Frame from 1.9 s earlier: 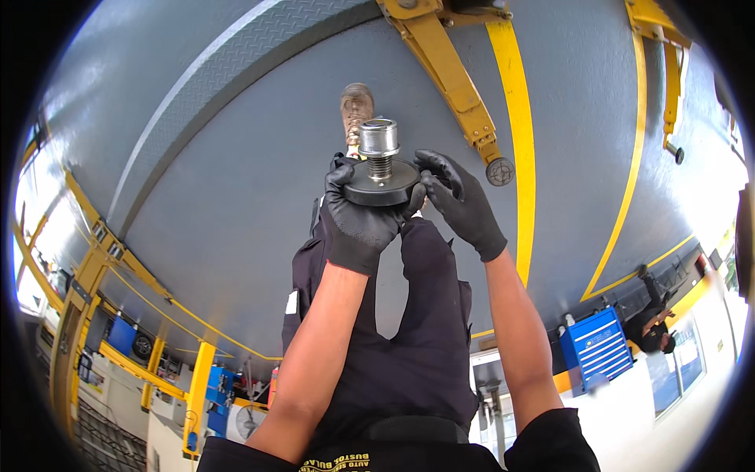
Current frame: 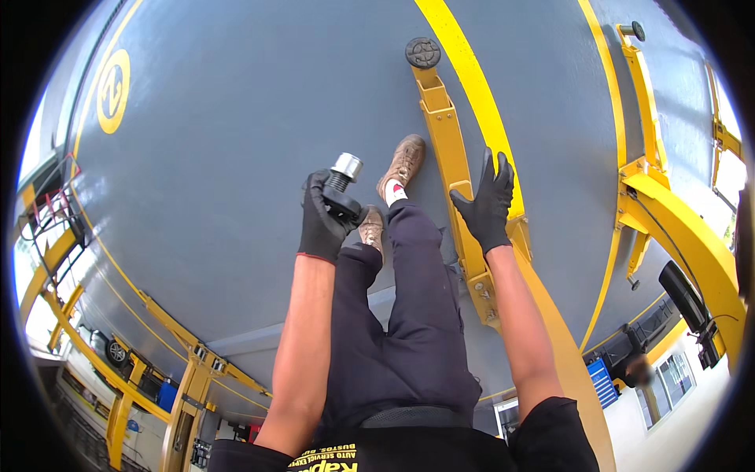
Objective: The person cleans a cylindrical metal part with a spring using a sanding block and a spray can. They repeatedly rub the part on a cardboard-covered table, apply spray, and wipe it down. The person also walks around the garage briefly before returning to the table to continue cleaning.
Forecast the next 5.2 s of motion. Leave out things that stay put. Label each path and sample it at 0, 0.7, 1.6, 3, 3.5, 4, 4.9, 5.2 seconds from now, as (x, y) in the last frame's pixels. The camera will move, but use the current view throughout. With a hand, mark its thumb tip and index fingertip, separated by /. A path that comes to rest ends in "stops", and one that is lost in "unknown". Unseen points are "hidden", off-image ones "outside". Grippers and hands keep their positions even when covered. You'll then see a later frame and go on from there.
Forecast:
round black lift pad with threaded steel stem: (341, 192) (372, 73) (397, 63) (388, 61) (398, 58) (423, 47) (423, 47) hidden
round black lift pad with threaded steel stem: (422, 53) (422, 53) (438, 113) (437, 150) (427, 124) outside hidden hidden
left hand: (322, 177)/(335, 180) (377, 73)/(353, 86) (409, 48)/(397, 56) (380, 61)/(380, 58) (403, 66)/(401, 64) outside unknown
right hand: (459, 192)/(490, 153) (403, 94)/(429, 60) (405, 132)/(454, 131) (400, 144)/(445, 159) (389, 133)/(436, 139) (498, 38)/(556, 46) unknown

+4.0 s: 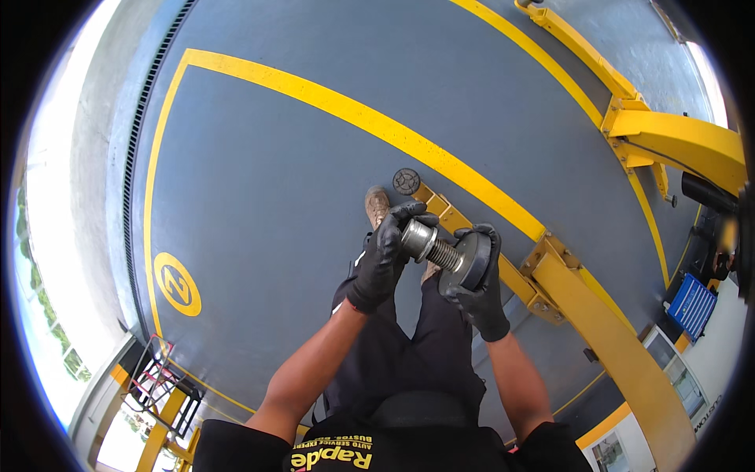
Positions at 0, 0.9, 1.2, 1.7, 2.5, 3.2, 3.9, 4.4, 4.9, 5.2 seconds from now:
round black lift pad with threaded steel stem: (449, 255) outside outside (191, 471) (183, 454) (170, 450) (170, 444) (164, 435) (164, 419) (165, 412)
left hand: (393, 231)/(418, 206) outside outside outside (185, 458)/(188, 458) (172, 455)/(173, 454) (170, 448)/(170, 447) (159, 440)/(161, 437) (162, 420)/(169, 426) (164, 410)/(169, 415)
right hand: (438, 296)/(473, 231) outside outside outside/(178, 454) (171, 450)/(182, 445) (163, 445)/(171, 444) (170, 441)/(169, 440) (162, 431)/(164, 428) (168, 417)/(166, 416) (159, 405)/(159, 402)

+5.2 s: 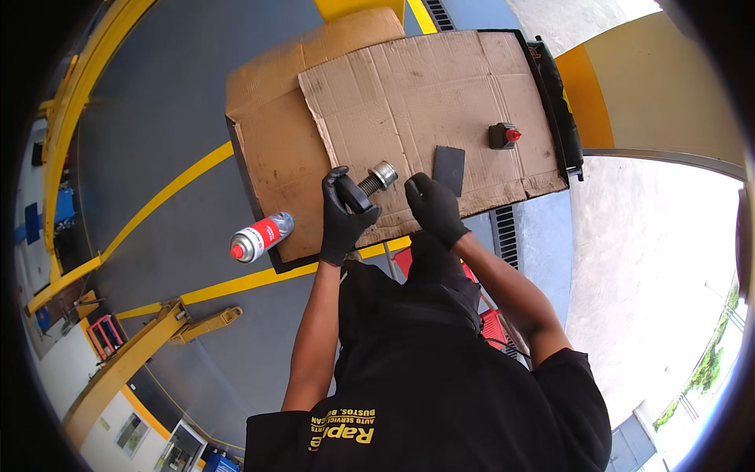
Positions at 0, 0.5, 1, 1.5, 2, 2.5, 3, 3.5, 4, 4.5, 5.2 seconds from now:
round black lift pad with threaded steel stem: (366, 188) (383, 198) (386, 197) (388, 196) (376, 192) (381, 191) (379, 184) (372, 184) (380, 197) (385, 197) (391, 191)
dark gray sandpaper piece: (448, 169) (445, 169) (442, 171) (446, 168) (442, 172) (455, 157) (460, 148) (464, 157) (451, 160) (442, 152) (420, 171)
left hand: (376, 210)/(345, 171) (383, 215)/(376, 187) (384, 209)/(379, 174) (380, 204)/(370, 174) (368, 197)/(357, 172) (372, 194)/(361, 171) (372, 188)/(363, 164) (364, 194)/(353, 164) (375, 206)/(359, 180) (375, 203)/(364, 178) (393, 208)/(382, 184)
right hand: (408, 185)/(413, 180) (448, 168)/(460, 146) (452, 162)/(457, 141) (443, 162)/(445, 139) (426, 173)/(425, 145) (444, 159)/(443, 140) (441, 155)/(445, 128) (442, 167)/(445, 144) (446, 170)/(443, 148) (437, 167)/(438, 136) (426, 175)/(424, 166)

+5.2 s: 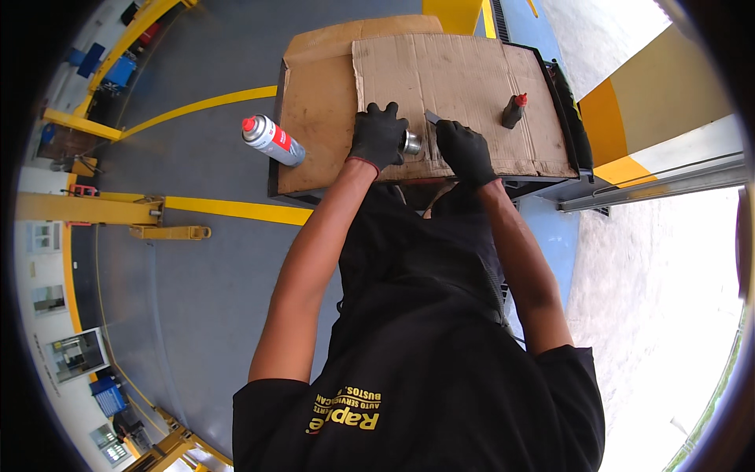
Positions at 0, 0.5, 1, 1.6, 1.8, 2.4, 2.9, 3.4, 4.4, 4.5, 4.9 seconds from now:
dark gray sandpaper piece: (434, 122) (416, 143) (415, 141) (415, 146) (412, 148) (419, 145) (414, 155) (417, 146) (417, 147) (418, 144) (411, 156)
right hand: (438, 140)/(440, 132) (418, 155)/(420, 130) (419, 154)/(416, 135) (420, 154)/(419, 135) (418, 158)/(418, 141) (426, 155)/(421, 134) (419, 163)/(418, 139) (421, 159)/(421, 140) (420, 154)/(423, 137) (420, 154)/(424, 138) (417, 162)/(419, 139)

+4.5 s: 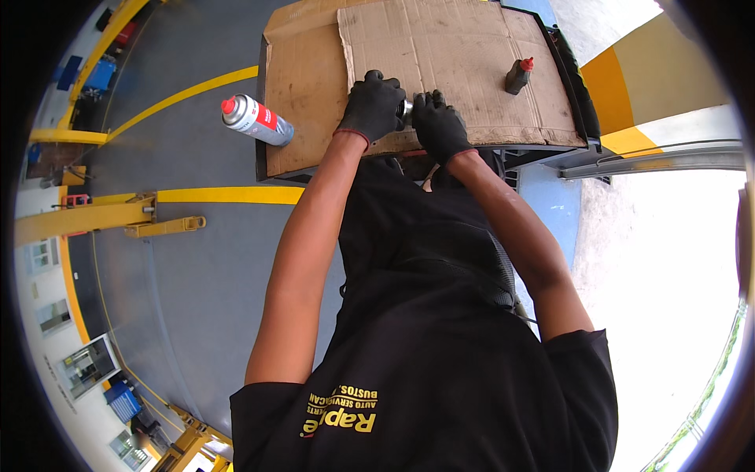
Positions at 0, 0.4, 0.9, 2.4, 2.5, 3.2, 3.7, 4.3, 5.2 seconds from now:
right hand: (419, 118)/(422, 100) (416, 127)/(417, 102) (421, 124)/(424, 102) (419, 124)/(420, 105) (418, 125)/(417, 105) (416, 130)/(413, 111) (425, 127)/(419, 104) (422, 128)/(420, 104) (423, 133)/(420, 107)

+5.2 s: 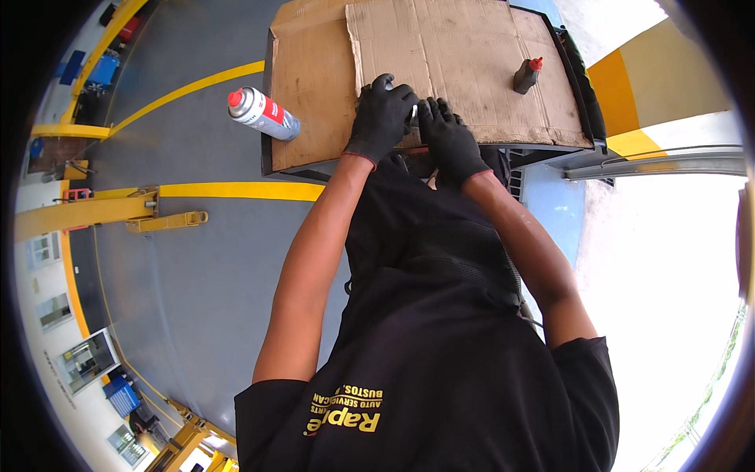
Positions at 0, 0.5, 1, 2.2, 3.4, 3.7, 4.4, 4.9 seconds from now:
left hand: (403, 119)/(411, 102) (403, 117)/(413, 102) (403, 118)/(412, 101) (423, 86)/(417, 84) (438, 76)/(434, 73) (417, 103)/(413, 100) (400, 121)/(405, 105) (400, 122)/(407, 104)
right hand: (430, 131)/(427, 105) (427, 132)/(425, 105) (430, 124)/(427, 106) (428, 132)/(429, 87) (429, 113)/(419, 86) (440, 130)/(429, 102) (429, 129)/(424, 106) (427, 126)/(426, 101)

